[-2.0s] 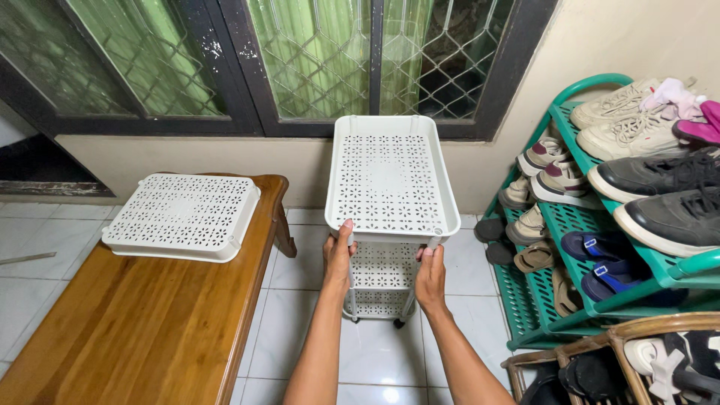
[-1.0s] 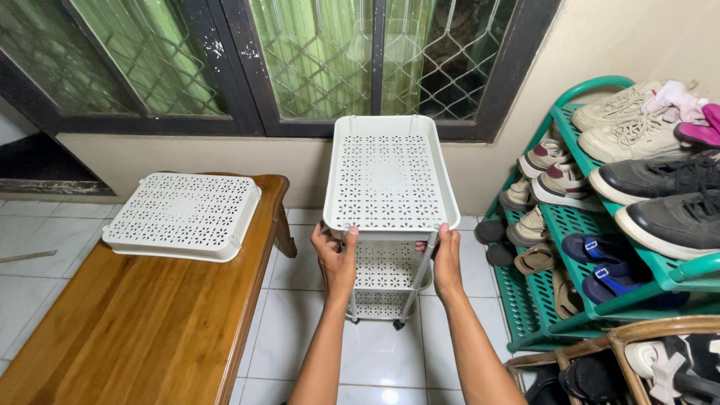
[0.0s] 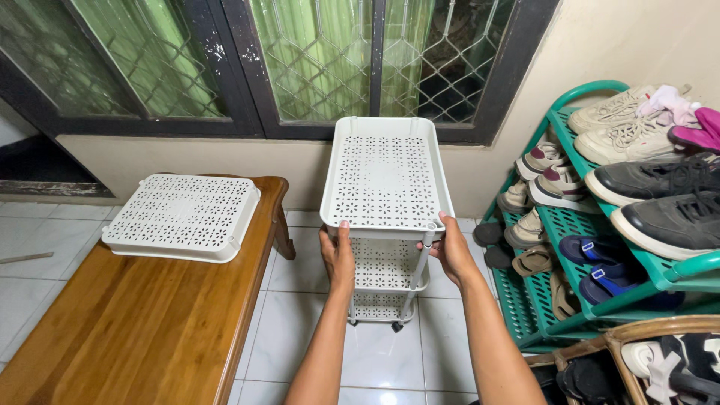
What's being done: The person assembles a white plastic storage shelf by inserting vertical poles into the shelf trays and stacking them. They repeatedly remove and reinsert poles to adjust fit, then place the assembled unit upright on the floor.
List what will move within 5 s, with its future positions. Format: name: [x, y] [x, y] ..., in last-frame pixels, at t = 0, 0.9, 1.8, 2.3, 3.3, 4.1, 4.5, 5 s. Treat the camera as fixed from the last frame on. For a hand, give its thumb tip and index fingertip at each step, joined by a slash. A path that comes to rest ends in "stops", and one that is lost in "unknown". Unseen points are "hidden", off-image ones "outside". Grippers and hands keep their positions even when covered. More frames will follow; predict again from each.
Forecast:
white wheeled shelf cart: [384, 264] [397, 258] [401, 258] [395, 251] [392, 252] [388, 250] [381, 255] [380, 253]
white perforated tray: [386, 178] [417, 181] [414, 183] [407, 177] [399, 179] stops
left hand: [345, 223]/[336, 221] [337, 190]/[344, 192] [395, 245]/[399, 241] [347, 223]/[355, 224] [308, 204]/[311, 203] [309, 187]/[313, 184] [303, 162]/[311, 164] [411, 253]/[402, 249]
right hand: [444, 213]/[424, 219] [422, 235]/[417, 239] [461, 200]/[490, 196] [428, 211]/[444, 198] [490, 194]/[481, 199] [484, 214]/[467, 212] [452, 242]/[457, 235] [501, 213]/[492, 215]

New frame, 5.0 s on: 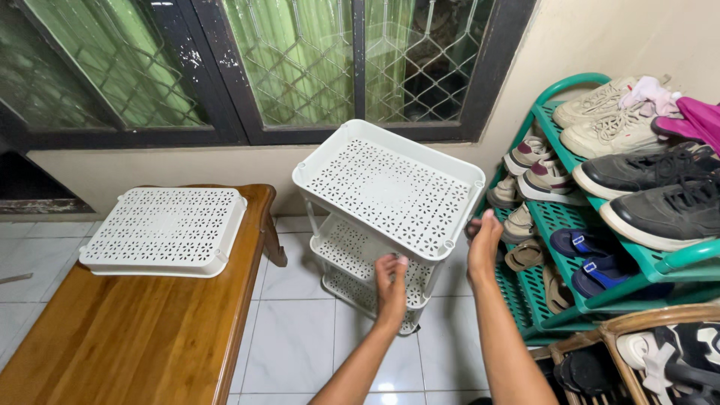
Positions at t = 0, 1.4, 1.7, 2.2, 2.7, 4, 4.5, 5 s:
left hand: [403, 260]/[394, 256] [337, 220]/[359, 231] [334, 225]/[357, 235] [338, 227]/[354, 228] [342, 229]/[352, 232] [344, 237]/[355, 239] [339, 235]/[359, 236] [354, 224]/[355, 222]
right hand: [490, 213]/[482, 215] [438, 232]/[431, 233] [436, 232]/[428, 235] [437, 232]/[429, 233] [438, 232]/[431, 234] [382, 241]/[391, 233] [383, 241]/[392, 233] [431, 245]/[455, 232]

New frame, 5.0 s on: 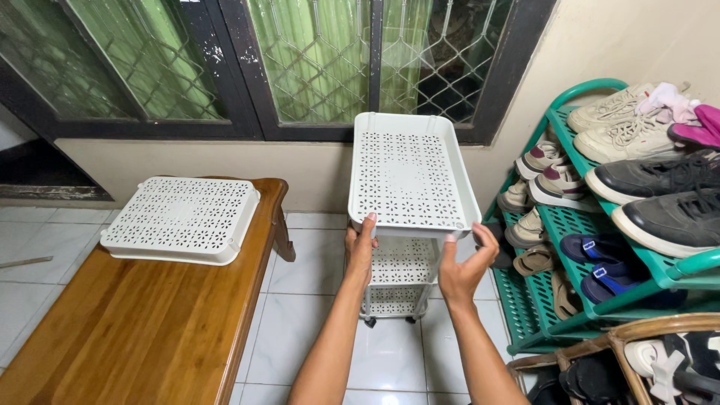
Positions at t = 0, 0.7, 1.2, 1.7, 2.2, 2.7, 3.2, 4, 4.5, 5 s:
white perforated tray: [409, 174] [410, 173] [410, 173] [413, 172] [412, 173] [413, 169] [420, 162] [432, 164] [508, 139] [473, 154]
left hand: [372, 216]/[372, 215] [373, 215]/[372, 215] [372, 216]/[371, 215] [371, 216]/[373, 218] [372, 215]/[372, 217] [372, 216]/[373, 209] [364, 201]/[368, 192] [378, 212]/[377, 201] [360, 177]/[335, 146] [347, 174]/[345, 164]
right hand: [449, 239]/[473, 227] [456, 239]/[444, 244] [455, 238]/[443, 245] [456, 238]/[441, 248] [483, 240]/[460, 231] [470, 217]/[462, 217] [484, 229]/[474, 217] [469, 231]/[483, 218] [545, 220]/[580, 200] [547, 212]/[546, 196]

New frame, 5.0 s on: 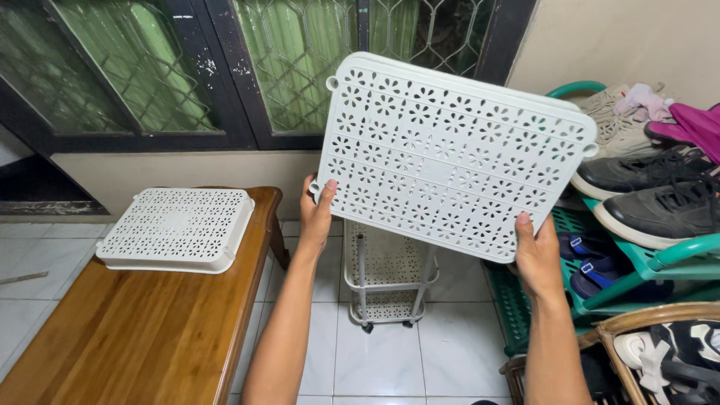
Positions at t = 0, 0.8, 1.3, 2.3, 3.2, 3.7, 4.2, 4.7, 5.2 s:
white perforated tray: [450, 160] [411, 160] [345, 165] [180, 212] [161, 219] stops
left hand: [330, 183]/[329, 173] [396, 245]/[368, 219] [347, 235]/[327, 216] [213, 268]/[189, 266] [205, 248]/[183, 259] [203, 242]/[188, 256] [202, 243]/[192, 257] [204, 263]/[194, 267] [242, 302]/[219, 289]
right hand: [523, 213]/[523, 198] [476, 225]/[464, 220] [401, 247]/[407, 226] [232, 262]/[263, 229] [216, 255]/[227, 234] [216, 259]/[222, 234] [215, 261]/[220, 233] [256, 248]/[258, 226] [268, 295]/[262, 272]

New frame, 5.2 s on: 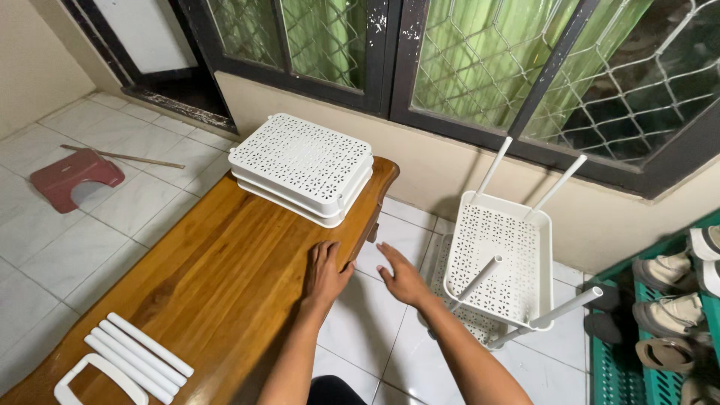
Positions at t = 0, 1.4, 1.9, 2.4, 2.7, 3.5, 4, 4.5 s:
white plastic pole: [478, 280] [478, 280] [478, 280] [478, 280] [478, 280] [478, 280] [493, 285] [492, 283]
left hand: [351, 263]/[336, 242] [339, 281]/[328, 259] [453, 281]/[451, 253] [491, 294]/[480, 293] [488, 297]/[483, 293] [471, 306]/[470, 299] stops
right hand: [379, 267]/[379, 243] [383, 262]/[384, 240] [484, 255]/[485, 242] [506, 328]/[515, 307] [503, 336]/[511, 315] [494, 325]/[508, 309] [491, 294]/[491, 280] [490, 293]/[495, 278]

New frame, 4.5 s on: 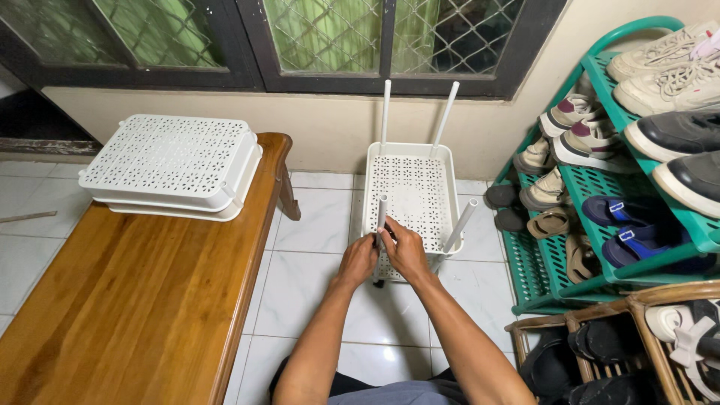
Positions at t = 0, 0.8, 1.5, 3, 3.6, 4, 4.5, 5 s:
white plastic pole: [381, 220] [381, 216] [379, 219] [374, 251] [357, 247] [355, 244] [250, 251] [84, 334]
left hand: [374, 248]/[374, 243] [375, 247]/[374, 241] [381, 246]/[377, 239] [365, 247]/[362, 234] [352, 240]/[357, 232] [355, 244]/[354, 229] [253, 253]/[247, 240] [101, 332]/[57, 327]
right hand: [381, 230]/[383, 215] [379, 228]/[379, 215] [424, 251]/[426, 238] [377, 265]/[372, 254] [373, 295]/[366, 284] [374, 296]/[372, 284] [287, 297]/[282, 287] [156, 355]/[147, 347]

